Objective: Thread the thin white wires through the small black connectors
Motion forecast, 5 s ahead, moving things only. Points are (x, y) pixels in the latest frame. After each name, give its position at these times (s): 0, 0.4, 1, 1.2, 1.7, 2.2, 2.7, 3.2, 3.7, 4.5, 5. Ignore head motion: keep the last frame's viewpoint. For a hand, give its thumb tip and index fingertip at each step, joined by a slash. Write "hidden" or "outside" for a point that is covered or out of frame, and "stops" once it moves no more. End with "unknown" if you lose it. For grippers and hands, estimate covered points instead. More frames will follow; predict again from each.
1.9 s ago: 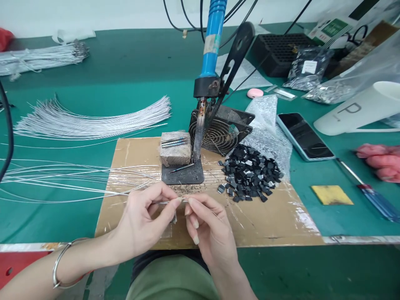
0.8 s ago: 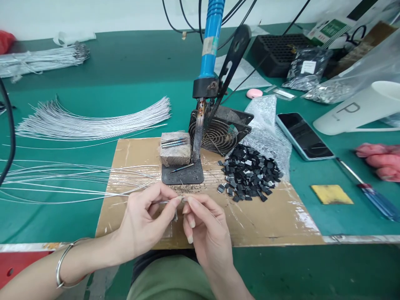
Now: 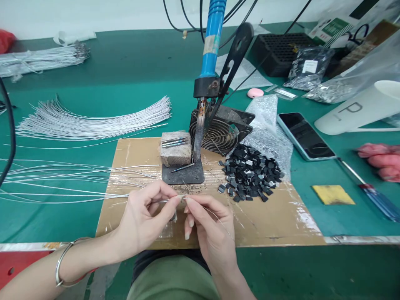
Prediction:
thin white wire strands: (94, 196) (94, 195) (92, 196) (92, 196) (85, 195) (61, 175) hidden hidden hidden hidden hidden
thin white wire strands: hidden hidden hidden hidden hidden hidden hidden (96, 136) (86, 134) (84, 184) (87, 198)
thin silver solder wire: (211, 213) (214, 210) (212, 214) (211, 216) (226, 218) (238, 219) (240, 217) (244, 219) (243, 220) (224, 228) (224, 224)
left hand: (179, 198)/(177, 206) (179, 200)/(176, 210) (178, 198)/(175, 207) (177, 198)/(176, 206) (173, 193)/(171, 199) (150, 167)/(149, 171) (133, 135)/(130, 134) (131, 130)/(134, 131) (123, 117)/(122, 121) (128, 198)/(120, 206) (144, 215)/(141, 219)
right hand: (190, 201)/(187, 202) (190, 201)/(188, 206) (191, 203)/(186, 203) (190, 202)/(186, 201) (224, 197)/(206, 193) (269, 195)/(244, 190) (268, 195)/(244, 194) (262, 196)/(243, 200) (258, 195)/(240, 200) (197, 214)/(195, 229) (191, 214)/(196, 231)

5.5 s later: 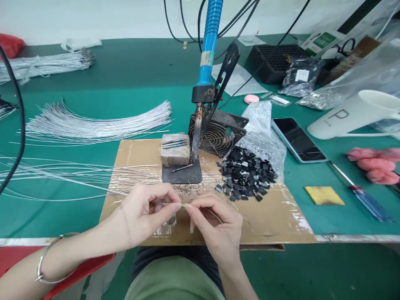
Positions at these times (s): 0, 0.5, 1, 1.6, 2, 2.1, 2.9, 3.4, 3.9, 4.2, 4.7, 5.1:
thin silver solder wire: (216, 217) (215, 210) (210, 211) (209, 209) (209, 209) (209, 209) (210, 209) (209, 211) (209, 211) (208, 210) (206, 213) (211, 214)
left hand: (183, 203)/(177, 216) (182, 197)/(175, 206) (180, 197)/(176, 206) (177, 199)/(175, 210) (178, 199)/(175, 209) (178, 199)/(175, 209) (178, 200)/(174, 211) (177, 198)/(176, 206) stops
right hand: (187, 205)/(189, 215) (196, 198)/(188, 197) (187, 201)/(183, 198) (187, 201)/(183, 204) (187, 201)/(183, 203) (188, 201)/(182, 202) (187, 202)/(184, 206) (188, 199)/(184, 201) (187, 198)/(183, 200) (188, 197)/(184, 200) (186, 198)/(182, 198) (193, 196)/(183, 192)

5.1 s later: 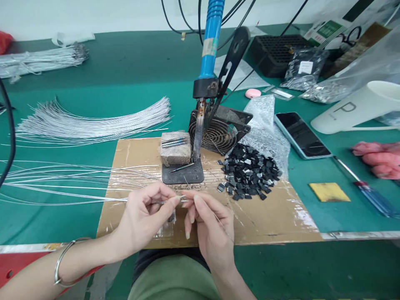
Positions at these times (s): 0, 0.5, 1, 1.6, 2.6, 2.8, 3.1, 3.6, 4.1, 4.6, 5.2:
thin white wire strands: (94, 199) (94, 199) (95, 199) (94, 199) (94, 198) (94, 198) (93, 198) (91, 198) (68, 182) (58, 177) hidden
left hand: (179, 198)/(176, 207) (177, 196)/(175, 203) (176, 199)/(174, 207) (175, 200)/(173, 211) (176, 200)/(174, 210) (175, 200)/(174, 210) (175, 199)/(175, 208) (172, 196)/(171, 204) (153, 162)/(150, 168) (143, 155)/(144, 157) (143, 131)/(147, 134)
right hand: (196, 198)/(185, 193) (188, 202)/(183, 198) (187, 202)/(184, 201) (189, 204)/(185, 208) (190, 203)/(185, 204) (191, 203)/(186, 206) (189, 203)/(185, 204) (213, 198)/(199, 197) (264, 196)/(238, 195) (260, 195)/(237, 199) (257, 195)/(235, 200)

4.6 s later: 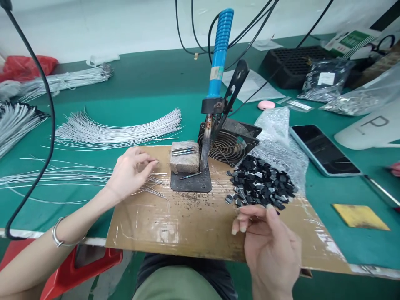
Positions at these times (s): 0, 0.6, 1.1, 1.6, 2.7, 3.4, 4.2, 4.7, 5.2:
thin white wire strands: hidden (112, 146) (109, 147) (106, 152) (103, 194) (113, 187) (116, 190) stops
thin silver solder wire: hidden hidden hidden hidden hidden (220, 232) (228, 229) (218, 224) (218, 221)
left hand: (155, 160)/(155, 163) (156, 138)/(159, 141) (159, 137)/(159, 136) (166, 146)/(165, 148) (168, 227)/(154, 235) (189, 216)/(185, 228) (189, 207)/(183, 216) (188, 206)/(183, 216) (187, 208)/(183, 219)

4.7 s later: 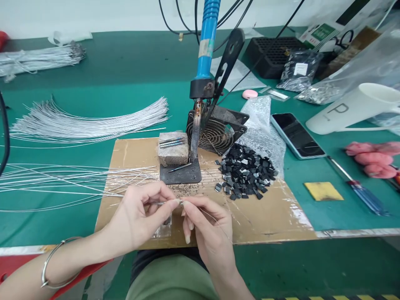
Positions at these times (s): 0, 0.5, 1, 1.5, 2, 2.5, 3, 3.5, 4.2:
thin white wire strands: (94, 193) (93, 192) (93, 192) (91, 194) stops

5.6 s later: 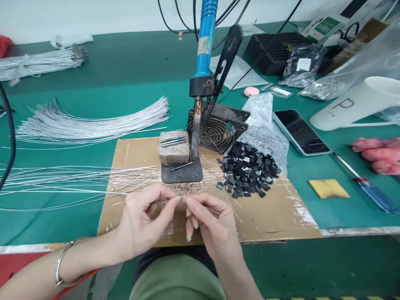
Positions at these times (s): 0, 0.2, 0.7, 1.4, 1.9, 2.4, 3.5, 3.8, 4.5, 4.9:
thin white wire strands: (94, 193) (94, 195) (94, 195) (92, 196) (65, 179) (57, 176) hidden hidden hidden hidden
thin white wire strands: hidden hidden hidden hidden hidden hidden (82, 117) (85, 140) (82, 143) (58, 152)
left hand: (175, 200)/(176, 208) (177, 199)/(175, 209) (176, 200)/(174, 209) (175, 199)/(176, 207) (151, 159)/(148, 166) (142, 148)/(141, 152) (138, 100)/(136, 105) (140, 121)/(140, 125) (138, 119)/(140, 125) (131, 145)/(125, 153)
right hand: (190, 201)/(185, 205) (190, 201)/(186, 207) (189, 200)/(185, 204) (190, 199)/(182, 201) (284, 196)/(251, 189) (277, 195)/(249, 195) (267, 193)/(244, 200) (264, 193)/(242, 200) (263, 193)/(242, 201) (253, 197)/(235, 202)

